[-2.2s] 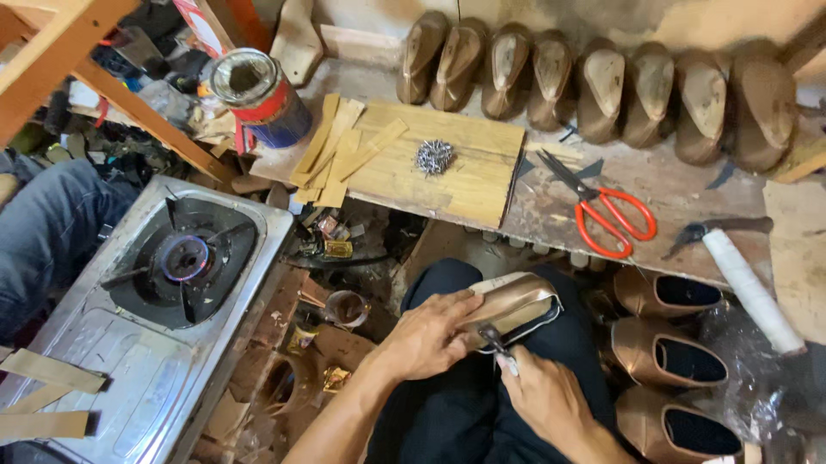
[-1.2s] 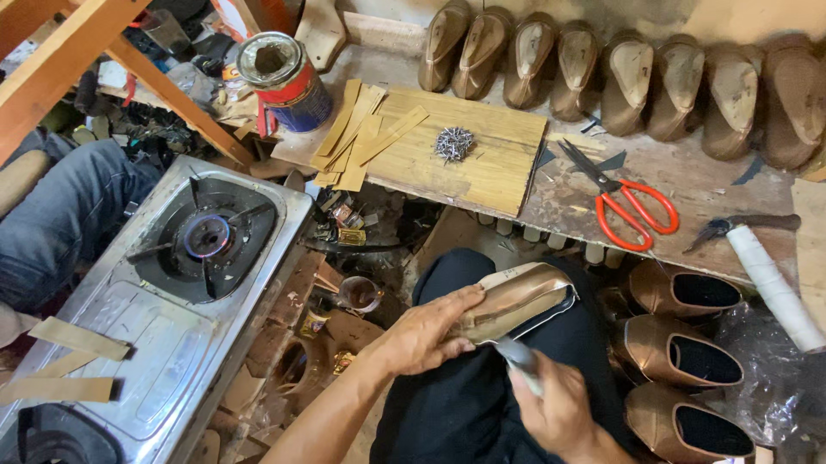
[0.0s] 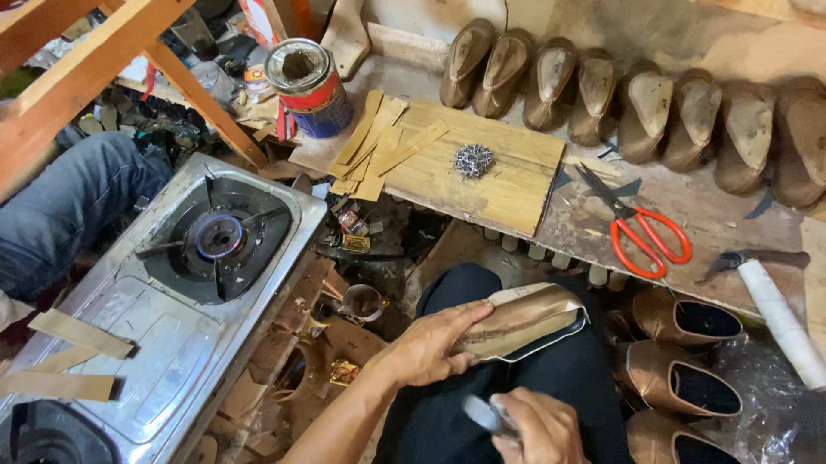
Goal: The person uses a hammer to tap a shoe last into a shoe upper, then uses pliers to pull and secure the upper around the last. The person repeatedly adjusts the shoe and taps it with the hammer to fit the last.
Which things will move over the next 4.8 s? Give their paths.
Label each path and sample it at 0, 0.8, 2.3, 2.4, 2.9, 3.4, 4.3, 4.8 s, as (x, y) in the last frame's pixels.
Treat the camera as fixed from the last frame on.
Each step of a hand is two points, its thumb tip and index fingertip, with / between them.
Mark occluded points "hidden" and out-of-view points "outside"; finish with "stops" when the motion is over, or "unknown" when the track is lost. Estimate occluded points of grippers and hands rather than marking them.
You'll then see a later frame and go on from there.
bronze shoe upper on wooden last: (516, 322) (562, 303) (526, 315) (529, 316) (529, 320) (532, 327) (536, 326) (515, 312)
lasting pliers with white-wrapped handles: (493, 416) (501, 422) (511, 378) (520, 380) (532, 368) (541, 376) (582, 379) (551, 331)
left hand: (464, 362)/(487, 304) (554, 313)/(564, 250) (500, 337)/(508, 301) (497, 339)/(508, 302) (511, 331)/(519, 296) (518, 339)/(526, 302) (511, 340)/(534, 290) (455, 323)/(460, 295)
right hand: (492, 400)/(502, 392) (496, 426)/(494, 401) (507, 388)/(505, 368) (519, 386)/(506, 374) (526, 377)/(524, 363) (540, 384)/(539, 363) (562, 373)/(560, 379) (548, 344)/(553, 349)

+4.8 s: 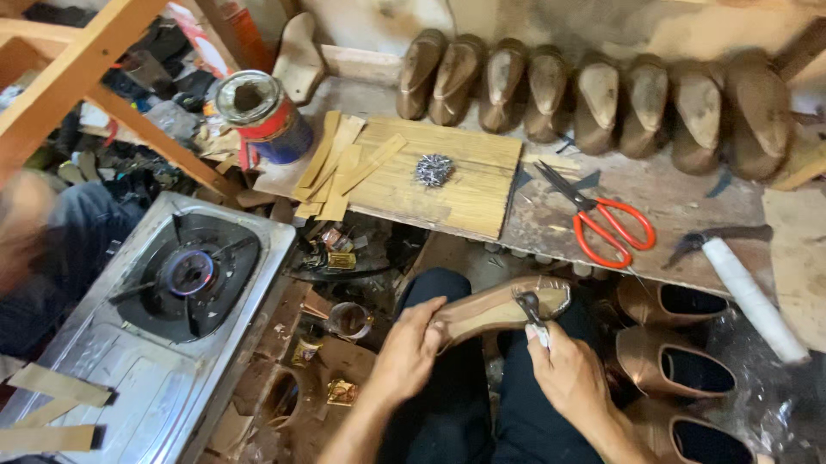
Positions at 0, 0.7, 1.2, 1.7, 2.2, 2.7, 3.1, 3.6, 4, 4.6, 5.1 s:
bronze shoe upper on wooden last: (496, 309) (502, 319) (500, 316) (504, 333) (511, 415) (484, 391) (484, 399) (387, 331) (140, 292) (307, 355) (502, 420)
lasting pliers with white-wrapped handles: (537, 325) (477, 370) (494, 363) (641, 339) (633, 379) (561, 447) (557, 434) (533, 385) (519, 386) (527, 392) (571, 413)
left hand: (436, 327)/(441, 299) (441, 348)/(449, 320) (437, 337)/(447, 312) (426, 349)/(442, 322) (448, 407)/(452, 329) (454, 346)/(448, 322) (427, 328)/(449, 306) (373, 359)/(403, 315) (187, 333)/(81, 297) (299, 344)/(294, 293) (517, 372)/(490, 323)
right hand: (534, 338)/(541, 342) (480, 385)/(477, 363) (491, 371)/(502, 368) (621, 339)/(612, 339) (593, 395)/(591, 363) (539, 430)/(544, 399) (538, 451)/(540, 403) (519, 398)/(523, 373) (492, 388)/(500, 351) (510, 395)/(519, 365) (567, 426)/(556, 408)

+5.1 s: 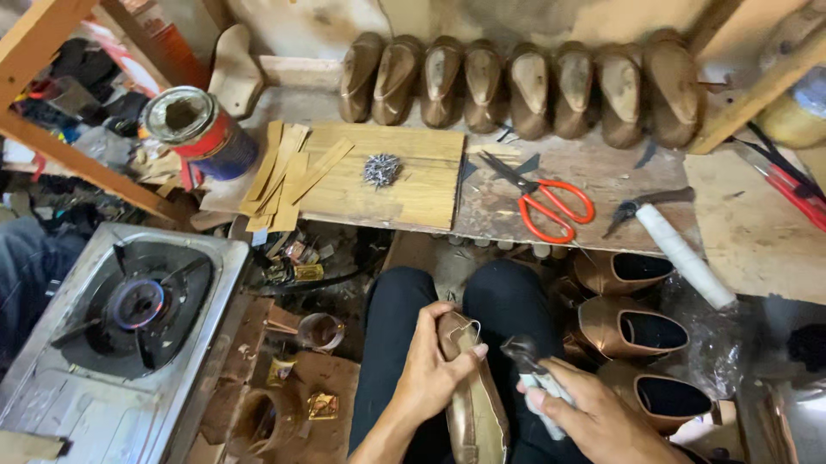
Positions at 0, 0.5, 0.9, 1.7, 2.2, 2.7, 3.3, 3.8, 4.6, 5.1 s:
bronze shoe upper on wooden last: (474, 400) (487, 408) (487, 412) (490, 417) (492, 425) (485, 430) (488, 429) (480, 414) (440, 356) (427, 330)
lasting pliers with white-wrapped handles: (538, 383) (509, 354) (495, 368) (497, 366) (506, 376) (496, 388) (496, 380) (543, 411) (458, 360) (429, 351)
left hand: (482, 351)/(453, 309) (495, 366)/(475, 313) (479, 358)/(481, 318) (481, 353)/(483, 328) (490, 356)/(486, 334) (481, 349)/(481, 337) (476, 359)/(478, 339) (455, 339)/(464, 332) (405, 328)/(417, 313) (414, 340)/(410, 311)
right hand: (535, 395)/(524, 380) (548, 379)/(509, 333) (523, 402)/(510, 349) (525, 405)/(515, 342) (520, 409)/(518, 353) (505, 421)/(508, 359) (504, 396)/(511, 390) (531, 418)/(527, 403) (481, 374)/(480, 371) (481, 376)/(458, 319)

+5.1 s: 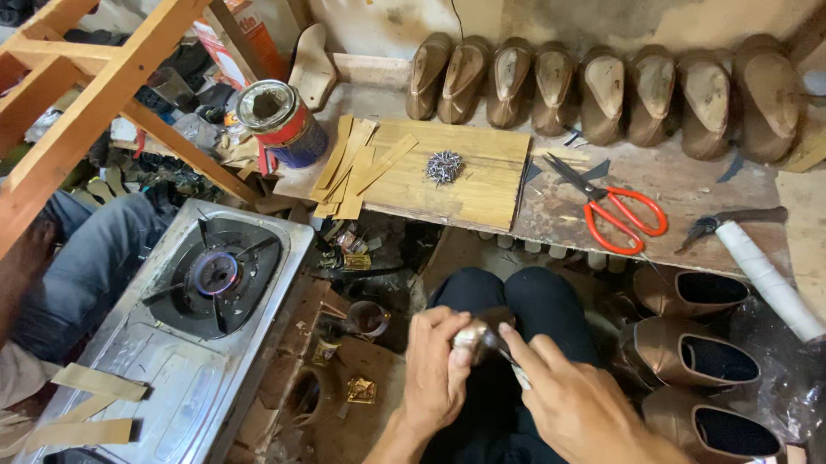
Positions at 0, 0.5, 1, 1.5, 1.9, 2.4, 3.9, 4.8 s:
bronze shoe upper on wooden last: (480, 335) (484, 335) (482, 338) (466, 333) (513, 309) stops
lasting pliers with white-wrapped handles: (512, 361) (500, 371) (496, 395) (512, 405) (566, 444) (545, 438) stops
hammer with white-wrapped handle: (764, 271) (764, 271) (764, 271) (764, 271) (764, 271) (764, 271) (499, 349) (513, 343)
left hand: (467, 344)/(464, 314) (467, 341)/(462, 307) (466, 354)/(469, 324) (427, 350)/(440, 316) (470, 346)/(456, 291) (476, 348)/(468, 305) (478, 353)/(455, 301) (481, 356)/(454, 299)
right hand: (529, 389)/(509, 327) (504, 389)/(497, 339) (493, 410)/(490, 359) (521, 427)/(507, 381) (591, 439)/(578, 394) (699, 302)/(714, 277) (505, 379)/(502, 344) (513, 369)/(505, 337)

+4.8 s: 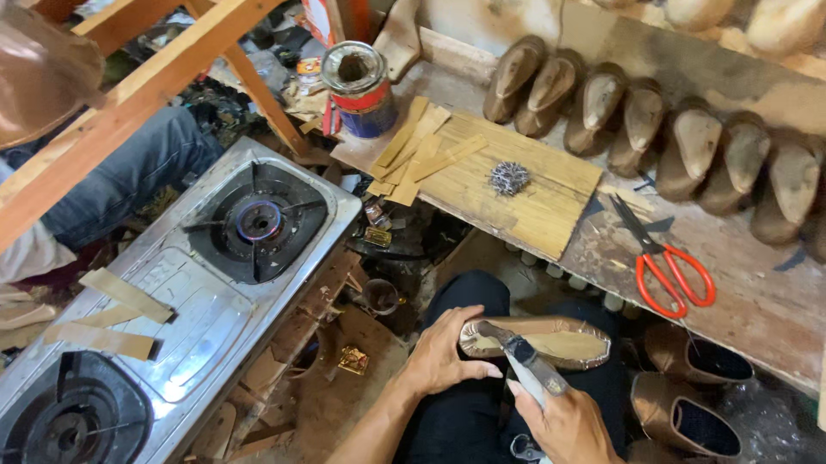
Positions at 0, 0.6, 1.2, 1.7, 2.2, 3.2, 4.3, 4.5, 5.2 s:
bronze shoe upper on wooden last: (537, 342) (539, 345) (535, 348) (534, 347) (532, 345) (544, 364) (532, 365) stops
hammer with white-wrapped handle: (533, 372) (524, 376) (556, 405) (560, 402) (537, 394) (619, 415) outside (614, 415) (666, 423)
left hand: (492, 372)/(479, 310) (494, 370)/(481, 318) (491, 374)/(480, 322) (491, 373)/(479, 324) (490, 374)/(479, 325) (512, 389)/(517, 339) (502, 384)/(518, 333) stops
right hand: (516, 391)/(516, 359) (521, 405)/(525, 370) (526, 405)/(534, 373) (534, 412)/(539, 384) (527, 411)/(536, 372) (619, 417)/(629, 394) outside/(612, 451) (589, 428)/(612, 414) (632, 430)/(644, 418)

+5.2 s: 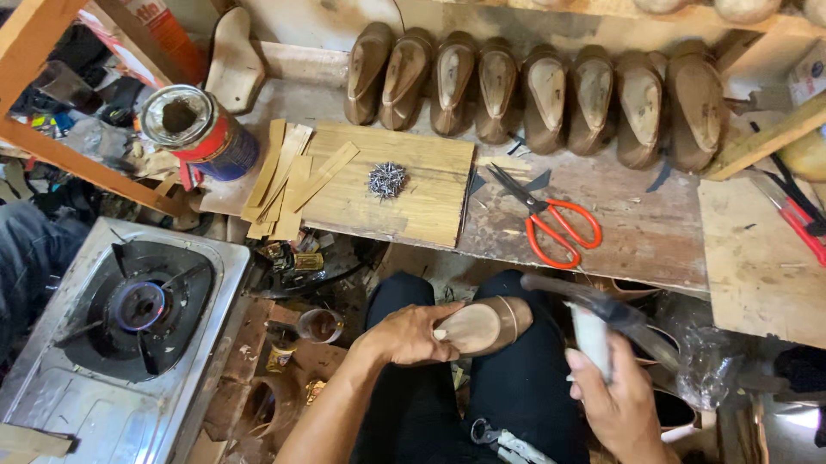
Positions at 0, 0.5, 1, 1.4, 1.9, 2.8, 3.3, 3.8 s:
bronze shoe upper on wooden last: (475, 327) (476, 320) (453, 326) (453, 326) (453, 326) (462, 322) (449, 311) (447, 328)
hammer with white-wrapped handle: (591, 340) (621, 247) stops
tan flat strip: (324, 175) (324, 175) (324, 175) (293, 159) (109, 302) (512, 330) (500, 326) (448, 332)
left hand: (451, 357)/(456, 305) (456, 357)/(455, 298) (296, 220)/(287, 196) (286, 208)/(277, 204) (140, 324)/(156, 323) (421, 382)/(411, 336) (409, 321)/(409, 309) (395, 307)/(408, 318)
right hand: (571, 355)/(581, 340) (610, 267)/(634, 241) (501, 354)/(497, 319) (466, 370)/(460, 357) (459, 356)/(452, 348) (551, 334)/(553, 315) (542, 327)/(543, 307) (484, 328)/(485, 313)

